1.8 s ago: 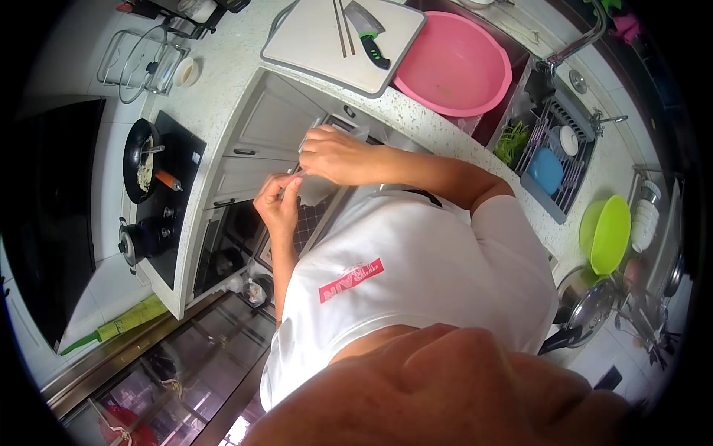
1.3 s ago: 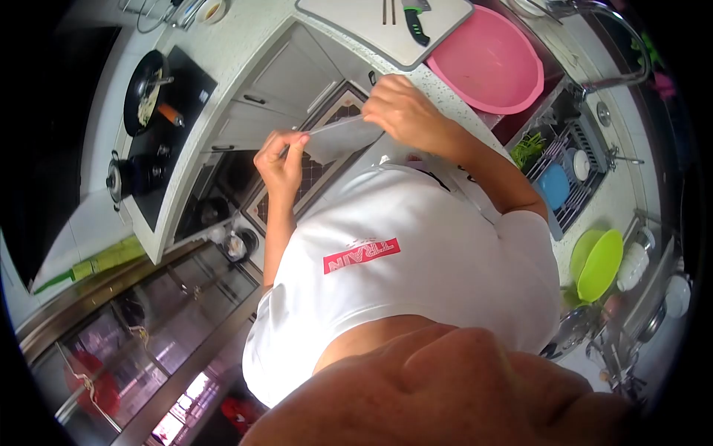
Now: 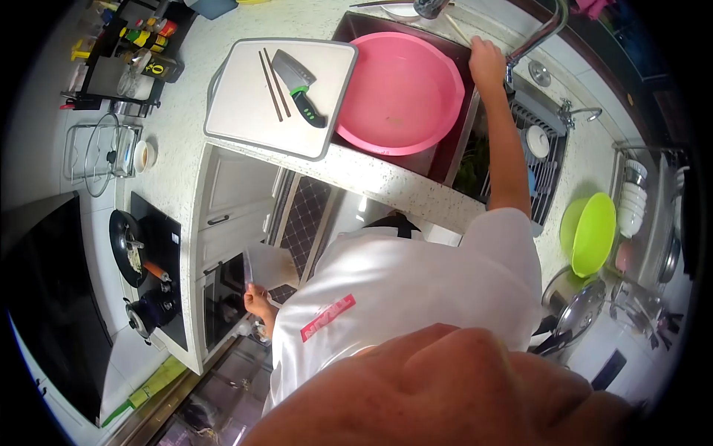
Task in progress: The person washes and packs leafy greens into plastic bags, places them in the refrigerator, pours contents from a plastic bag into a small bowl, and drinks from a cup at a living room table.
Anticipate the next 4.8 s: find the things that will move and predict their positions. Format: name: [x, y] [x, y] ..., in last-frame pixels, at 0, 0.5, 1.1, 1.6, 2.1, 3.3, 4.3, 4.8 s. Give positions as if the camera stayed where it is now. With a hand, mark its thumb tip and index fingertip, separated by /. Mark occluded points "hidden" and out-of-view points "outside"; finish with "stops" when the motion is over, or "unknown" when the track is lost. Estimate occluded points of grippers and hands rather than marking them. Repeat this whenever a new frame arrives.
clear zip bag with food: [271, 266] [264, 257] [276, 276] [255, 276] [257, 313] [225, 295] [236, 277] [267, 256]
white peeler: [459, 30] [407, 23] [433, 52] [474, 47] [296, 73] [74, 86] hidden hidden
left hand: [249, 284]/[255, 290] [250, 279]/[256, 285] [261, 291]/[267, 296] [251, 297]/[257, 299] [257, 325]/[261, 326] [232, 313]/[237, 312] [231, 291]/[235, 295] [256, 277]/[261, 281]
right hand: [476, 50]/[476, 46] [421, 18]/[421, 13] [437, 56]/[434, 60] [473, 51]/[470, 50] [286, 71]/[290, 62] [69, 85]/[74, 77] [185, 73]/[195, 63] [332, 98]/[334, 99]

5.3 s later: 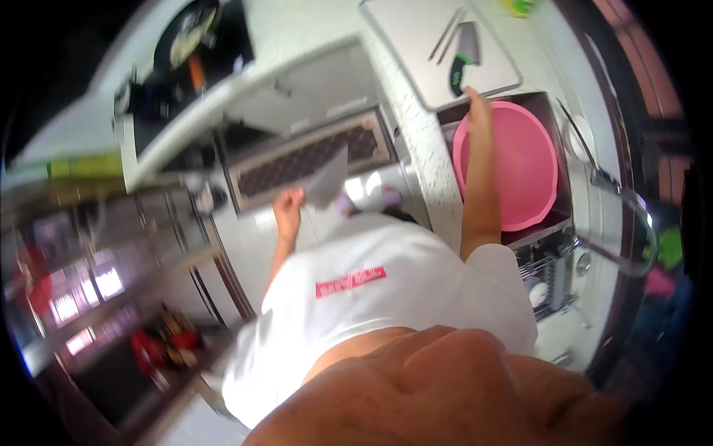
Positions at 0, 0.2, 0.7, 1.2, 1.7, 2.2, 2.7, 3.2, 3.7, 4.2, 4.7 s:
clear zip bag with food: [326, 180] [316, 183] [240, 228] [198, 309] [175, 319] [177, 346] [173, 364] [162, 353] [156, 354] [163, 363] [158, 352]
cleaver with green and black handle: [465, 57] [452, 56] [446, 61] [446, 61] [446, 61] [446, 61] hidden hidden hidden hidden hidden
left hand: [300, 192]/[300, 200] [291, 195]/[292, 202] [235, 245]/[236, 246] [196, 309]/[198, 309] [174, 321]/[177, 323] [179, 355]/[181, 356] [174, 363]/[172, 368] [164, 355]/[164, 355] [158, 358]/[158, 359] [157, 380]/[158, 381] [169, 432]/[173, 436]
right hand: [470, 90]/[477, 90] [439, 93]/[446, 83] [273, 193]/[266, 173] [193, 311]/[192, 310] [171, 320]/[169, 320] [167, 338]/[167, 338] [169, 357]/[168, 357] [156, 351]/[156, 350] [155, 351]/[155, 350] [158, 359]/[159, 358] [154, 349]/[155, 348]

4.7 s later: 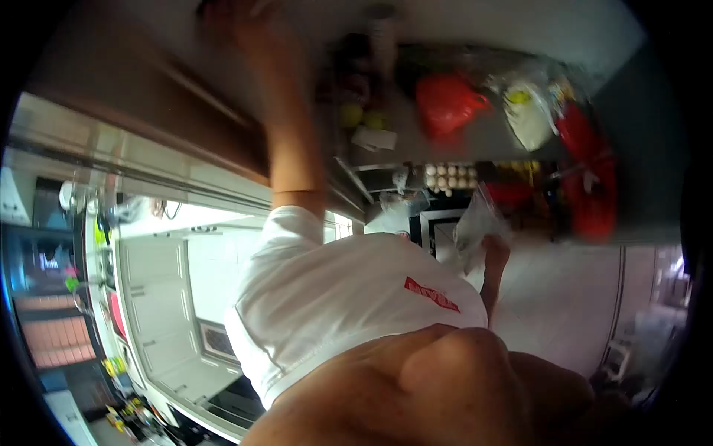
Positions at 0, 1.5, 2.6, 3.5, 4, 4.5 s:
clear zip bag with food: [479, 226] [615, 342] [660, 309] [679, 294] [678, 301] [677, 295]
left hand: [233, 13]/[223, 12] [625, 338]/[618, 336] [662, 295]/[662, 289] unknown
right hand: [488, 240]/[486, 239] [613, 342]/[610, 340] [661, 313]/[659, 314] unknown

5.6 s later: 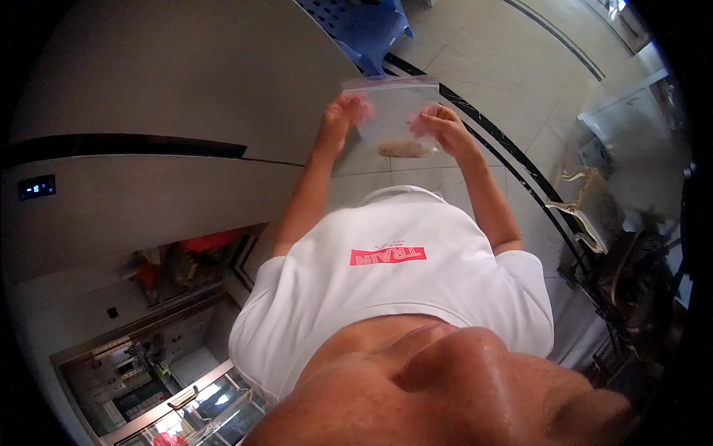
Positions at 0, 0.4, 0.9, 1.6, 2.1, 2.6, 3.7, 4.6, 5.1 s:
clear zip bag with food: [393, 116] [390, 124] [375, 143] [359, 147] [394, 160] [360, 150] [333, 115] [187, 202] [213, 227]
grey refrigerator door: [145, 201] [145, 201] [145, 201] [145, 201] [145, 201] [145, 201] [161, 211] [190, 304] [184, 312]
left hand: [358, 99]/[365, 102] [355, 104]/[362, 113] [355, 126]/[360, 131] [349, 132]/[347, 136] [366, 138]/[364, 140] [317, 146]/[324, 149] [222, 180]/[215, 180] [207, 309]/[211, 304] [218, 302]/[223, 303]
right hand: [427, 115]/[422, 115] [424, 120]/[417, 118] [367, 127]/[371, 124] [355, 131]/[357, 131] [423, 146]/[427, 145] [431, 152]/[428, 116] [336, 136]/[337, 140] [192, 222]/[201, 220] [220, 244]/[219, 242]

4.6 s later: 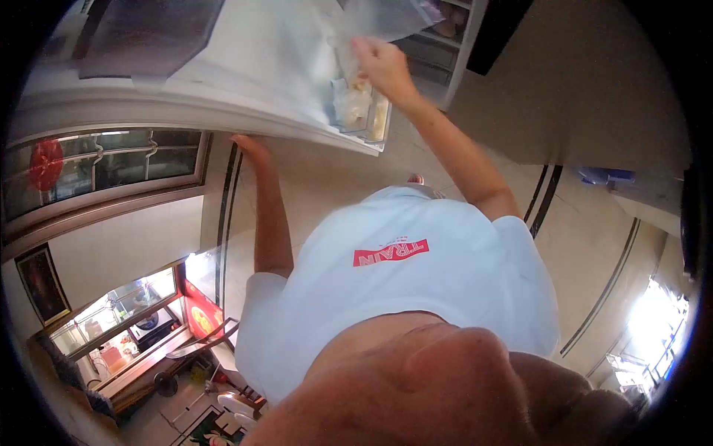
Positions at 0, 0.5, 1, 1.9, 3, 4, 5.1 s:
clear zip bag with food: [381, 25] [342, 55] hidden hidden hidden hidden hidden
grey refrigerator door: [212, 95] [196, 92] [217, 34] [275, 157] stops
left hand: [230, 138]/[234, 120] [248, 135]/[247, 129] [294, 139]/[250, 118] [430, 144]/[424, 143] [637, 294]/[634, 290] [554, 388]/[552, 382] [354, 399]/[358, 393]
right hand: [354, 50]/[359, 55] [323, 77]/[324, 73] [425, 150]/[431, 146] [455, 331]/[452, 329] [583, 371]/[581, 370] [563, 316]/[563, 309] [415, 326]/[418, 325]

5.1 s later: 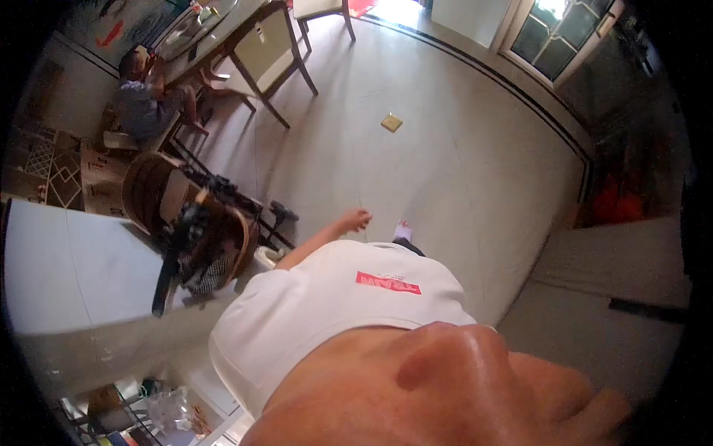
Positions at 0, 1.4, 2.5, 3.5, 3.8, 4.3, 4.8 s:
left hand: [369, 215]/[367, 217] [311, 13]/[310, 17] [257, 32]/[262, 34] [256, 31]/[260, 33] [239, 37]/[241, 39] [199, 27]/[202, 29] [235, 13]/[234, 20]
right hand: [448, 297]/[448, 300] [387, 8]/[390, 10] [196, 10]/[195, 12] [189, 25]/[188, 26] [190, 24]/[189, 26] [196, 12]/[196, 13] [226, 11]/[227, 12]

